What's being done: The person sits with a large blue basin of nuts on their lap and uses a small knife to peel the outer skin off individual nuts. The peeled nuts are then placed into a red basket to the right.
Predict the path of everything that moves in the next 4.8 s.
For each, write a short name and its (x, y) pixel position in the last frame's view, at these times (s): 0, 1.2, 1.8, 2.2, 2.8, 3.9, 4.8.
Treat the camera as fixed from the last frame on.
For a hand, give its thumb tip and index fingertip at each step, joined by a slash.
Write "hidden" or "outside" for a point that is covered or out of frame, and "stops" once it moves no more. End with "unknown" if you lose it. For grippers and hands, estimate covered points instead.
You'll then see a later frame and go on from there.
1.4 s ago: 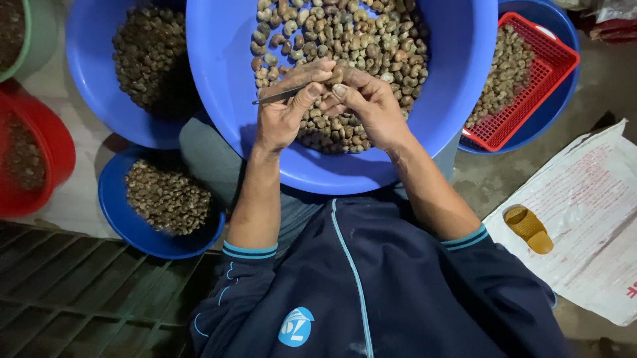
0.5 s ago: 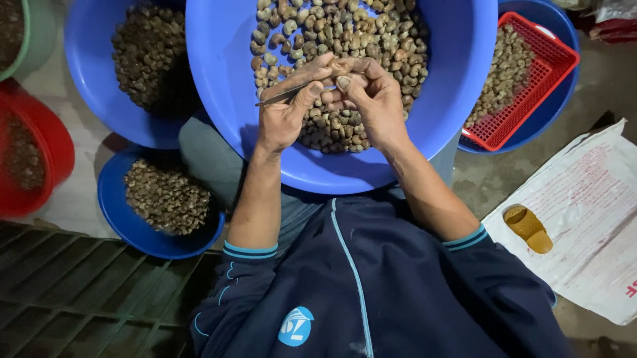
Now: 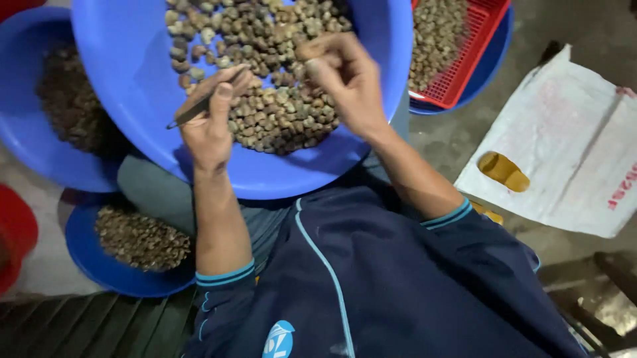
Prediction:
small dark metal knife: (202, 104) (168, 71) (182, 81) (202, 86) stops
left hand: (226, 94)/(227, 76) (188, 60)/(187, 40) (203, 70)/(199, 52) (229, 73)/(228, 55) (227, 77)/(226, 57) (225, 77)/(226, 59) (226, 81)/(229, 63)
right hand: (311, 66)/(309, 51) (298, 95)/(280, 79) (248, 87)/(247, 85) (251, 65)/(239, 44) (242, 74)/(241, 48) (245, 77)/(241, 49) (245, 79)/(259, 61)

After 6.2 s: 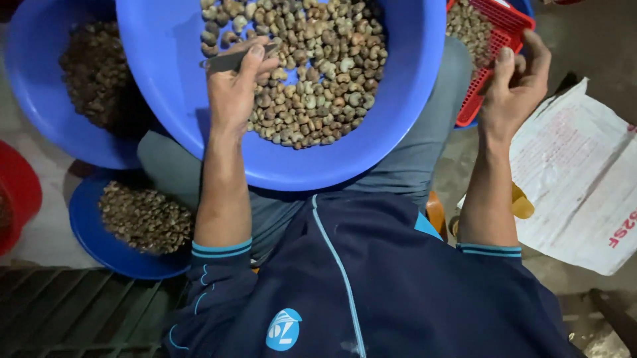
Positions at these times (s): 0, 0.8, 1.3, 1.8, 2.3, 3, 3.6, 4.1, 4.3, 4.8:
small dark metal knife: (237, 60) (233, 59) (242, 65) (243, 69) (243, 70) (248, 70) (250, 71) (248, 73) (247, 75) (237, 58)
left hand: (258, 54)/(259, 38) (251, 51)/(254, 35) (267, 59)/(269, 41) (270, 64)/(277, 51) (269, 64)/(272, 49) (273, 66)/(279, 51) (277, 68)/(280, 52) (275, 69)/(276, 52) (274, 72)/(277, 55) (259, 49)/(262, 37)
right hand: (507, 53)/(525, 33) (281, 70)/(284, 65) (290, 59)/(286, 33) (289, 61)/(284, 39) (295, 55)/(286, 37) (288, 65)/(289, 46) (290, 62)/(283, 31) (290, 65)/(279, 37) (292, 64)/(279, 43) (481, 41)/(483, 21)

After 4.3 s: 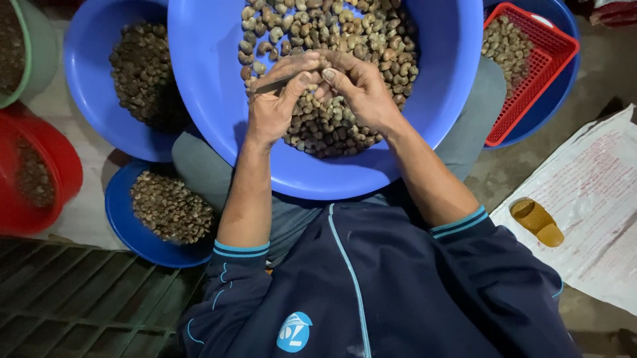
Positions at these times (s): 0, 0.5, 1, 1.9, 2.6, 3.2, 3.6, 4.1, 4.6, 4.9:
small dark metal knife: (283, 83) (275, 66) (280, 68) (282, 70) (282, 79) (281, 80) (282, 79) (284, 78) (277, 75) (278, 76)
left hand: (308, 81)/(313, 65) (296, 58)/(300, 47) (303, 62)/(306, 49) (301, 65)/(306, 49) (308, 77)/(314, 64) (308, 77)/(314, 62) (308, 74)/(314, 59) (309, 75)/(314, 59) (301, 70)/(307, 53) (302, 72)/(309, 56)
right hand: (326, 74)/(315, 53) (520, 62)/(524, 42) (495, 69)/(506, 43) (329, 68)/(328, 60) (326, 70)/(327, 49) (322, 77)/(326, 53) stops

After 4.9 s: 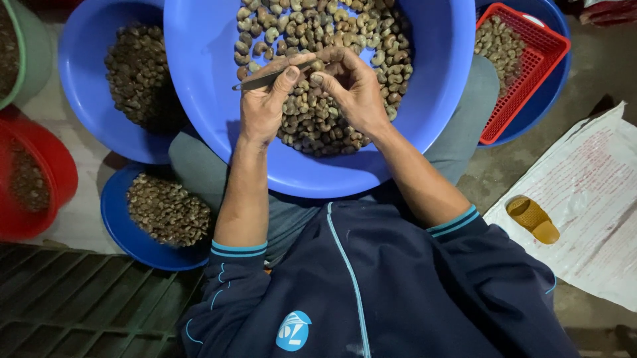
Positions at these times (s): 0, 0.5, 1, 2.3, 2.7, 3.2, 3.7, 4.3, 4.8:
small dark metal knife: (272, 78) (274, 78) (276, 83) (259, 69) (267, 66) (267, 71) (271, 74) (283, 83) (281, 81)
left hand: (295, 74)/(302, 58) (299, 75)/(305, 60) (304, 81)/(310, 66) (279, 61)/(284, 49) (288, 60)/(290, 48) (287, 64)/(289, 50) (297, 69)/(301, 52) (311, 79)/(315, 64) (308, 75)/(313, 62)
right hand: (314, 79)/(318, 58) (317, 77)/(319, 59) (318, 77)/(320, 47) (511, 79)/(536, 59) (524, 75)/(540, 55) (336, 72)/(336, 57) (329, 69)/(324, 41) (329, 73)/(324, 44) (330, 68)/(323, 46)

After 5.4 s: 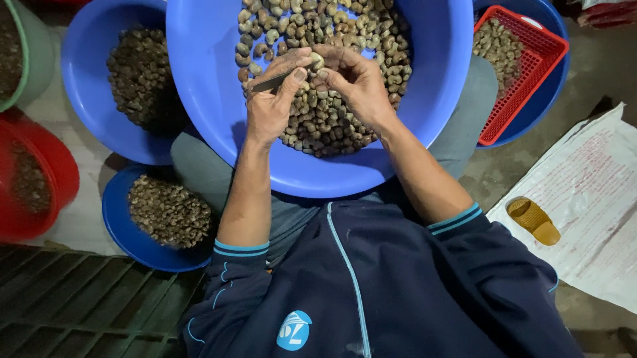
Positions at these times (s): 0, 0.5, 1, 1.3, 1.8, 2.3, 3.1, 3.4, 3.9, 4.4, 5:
small dark metal knife: (278, 82) (280, 84) (279, 85) (275, 83) (278, 84) (278, 84) (277, 85) (277, 83) (265, 73) (265, 67) (265, 75)
cashew nut: (316, 62) (314, 64) (318, 65) (315, 67) (316, 65) (317, 65) (315, 72) (322, 68) (503, 66) hidden hidden
left hand: (304, 74)/(309, 62) (307, 79)/(312, 65) (308, 81)/(311, 68) (301, 77)/(304, 64) (305, 80)/(308, 64) (304, 82)/(308, 68) (302, 81)/(304, 65) (303, 77)/(309, 64) (285, 67)/(289, 55) (282, 62)/(287, 50) (275, 68)/(282, 57)
right hand: (320, 76)/(317, 49) (319, 80)/(318, 56) (318, 79)/(321, 60) (313, 82)/(320, 66) (319, 75)/(320, 53) (320, 78)/(319, 48) (314, 85)/(321, 61) (323, 83)/(327, 56) (492, 81)/(525, 62) (545, 70)/(574, 54) (348, 59)/(344, 40)

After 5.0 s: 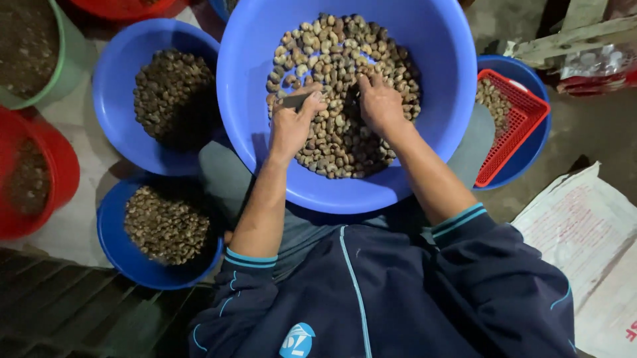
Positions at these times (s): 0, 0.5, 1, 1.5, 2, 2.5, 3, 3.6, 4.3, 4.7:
small dark metal knife: (301, 99) (312, 111) (315, 116) (313, 115) (312, 115) (313, 117) (314, 115) (307, 106) (302, 106) (301, 105)
left hand: (312, 94)/(317, 86) (331, 106)/(337, 97) (333, 108)/(340, 97) (327, 108)/(334, 98) (327, 107)/(334, 97) (329, 110)/(337, 99) (333, 109)/(341, 98) (324, 104)/(328, 91) (321, 102)/(323, 89) (318, 102)/(320, 90)
right hand: (367, 98)/(365, 82) (350, 99)/(347, 88) (345, 105)/(346, 93) (346, 105)/(346, 90) (345, 107)/(344, 92) (346, 107)/(344, 94) (348, 109)/(342, 98) (513, 139)/(512, 133) (360, 112)/(357, 100) (341, 127)/(335, 112)

